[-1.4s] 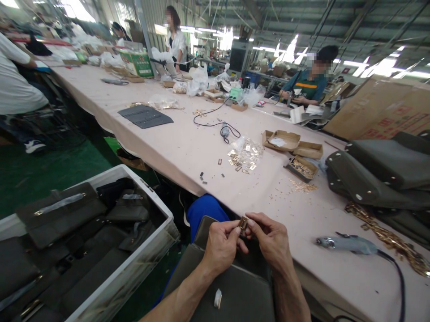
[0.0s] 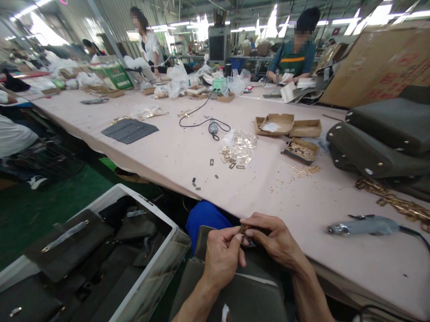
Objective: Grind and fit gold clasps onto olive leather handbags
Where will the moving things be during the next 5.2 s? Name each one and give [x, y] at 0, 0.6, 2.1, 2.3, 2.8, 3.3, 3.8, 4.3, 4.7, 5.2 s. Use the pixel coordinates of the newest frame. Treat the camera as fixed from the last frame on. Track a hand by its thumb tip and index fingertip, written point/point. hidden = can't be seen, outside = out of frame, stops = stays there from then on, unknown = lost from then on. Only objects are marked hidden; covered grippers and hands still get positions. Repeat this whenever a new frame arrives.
olive leather handbag: [232, 291] [241, 263] [240, 281] [239, 280] [239, 281] [240, 281] [239, 283] stops
gray corded electric rotary tool: [364, 226] [364, 226] [343, 219] [342, 218] [341, 218] [341, 217] [343, 220] stops
left hand: [246, 231]/[253, 237] [247, 232]/[244, 230] stops
right hand: [249, 230]/[242, 223] [316, 209]/[314, 205] [341, 199]/[344, 206] [339, 200]/[344, 206] [338, 199]/[343, 206] [338, 200]/[342, 205] [341, 201]/[342, 206] stops

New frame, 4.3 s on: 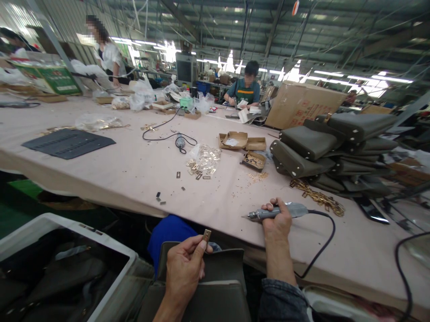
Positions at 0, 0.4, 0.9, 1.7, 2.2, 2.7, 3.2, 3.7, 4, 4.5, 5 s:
olive leather handbag: [203, 290] [203, 290] [204, 290] [203, 291] [200, 295] [198, 311] [197, 314] [196, 315] [197, 316] outside [201, 311]
gold clasp: [207, 235] [207, 236] [207, 235] [207, 235] [205, 236] [209, 237] [209, 237] [210, 239] [210, 240] [212, 246] [213, 243]
gray corded electric rotary tool: [277, 212] [277, 212] [278, 212] [278, 212] [280, 213] [264, 221] [257, 223] [254, 227] [243, 230] [239, 227] [303, 222]
left hand: [209, 239]/[208, 237] [209, 239]/[208, 237] [208, 239]/[208, 237] [209, 239]/[208, 238] [207, 238]/[208, 239] [208, 241]/[213, 243] [208, 242]/[213, 243] [210, 243]/[215, 245] [211, 243]/[217, 250] [216, 247]/[218, 254] [216, 252]/[218, 242]
right hand: [277, 198]/[279, 203] [277, 199]/[279, 202] [277, 199]/[280, 203] [278, 199]/[280, 203] [280, 199]/[282, 202] [254, 207]/[257, 206] [246, 208]/[248, 208] [235, 213]/[239, 210] [218, 221]/[224, 216] [214, 233]/[219, 225] [299, 208]/[300, 211]

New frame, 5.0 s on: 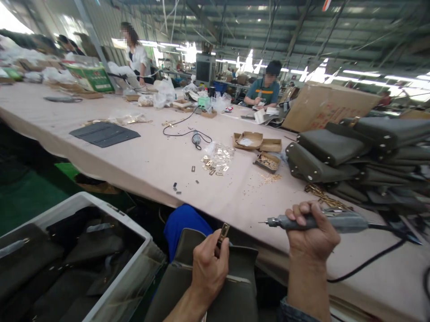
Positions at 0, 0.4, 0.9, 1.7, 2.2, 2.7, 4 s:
olive leather handbag: [212, 286] [215, 265] [216, 258] [215, 255] [215, 256] [211, 273] [208, 294]
gold clasp: [224, 231] [227, 224] [223, 223] [222, 224] [223, 223] [222, 221] [221, 225]
gray corded electric rotary tool: [317, 222] [298, 205] [290, 203] [278, 199] [278, 199] [282, 204] [262, 223]
left hand: [227, 239]/[229, 231] [228, 231]/[228, 226] [224, 227]/[224, 229] [222, 227]/[223, 229] [223, 227]/[224, 228] [222, 225]/[227, 224] [221, 230]/[228, 233]
right hand: [314, 208]/[315, 211] [298, 193]/[301, 197] unknown

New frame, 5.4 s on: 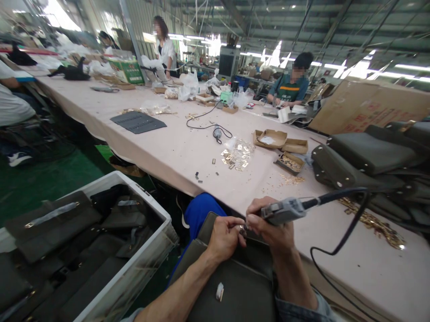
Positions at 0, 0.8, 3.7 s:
olive leather handbag: [227, 279] [230, 269] hidden
gray corded electric rotary tool: [277, 214] hidden [328, 225]
left hand: [243, 227]/[250, 232] [248, 226]/[249, 225] [310, 280]/[292, 265]

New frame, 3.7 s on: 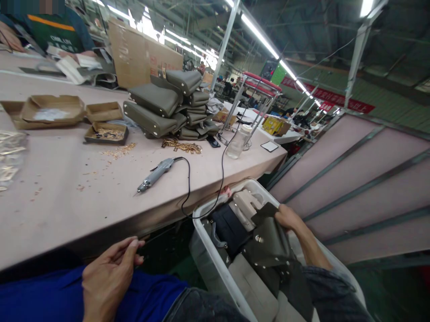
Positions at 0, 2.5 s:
olive leather handbag: [270, 250] [238, 232]
right hand: [272, 214]/[276, 215] [246, 229]/[247, 233]

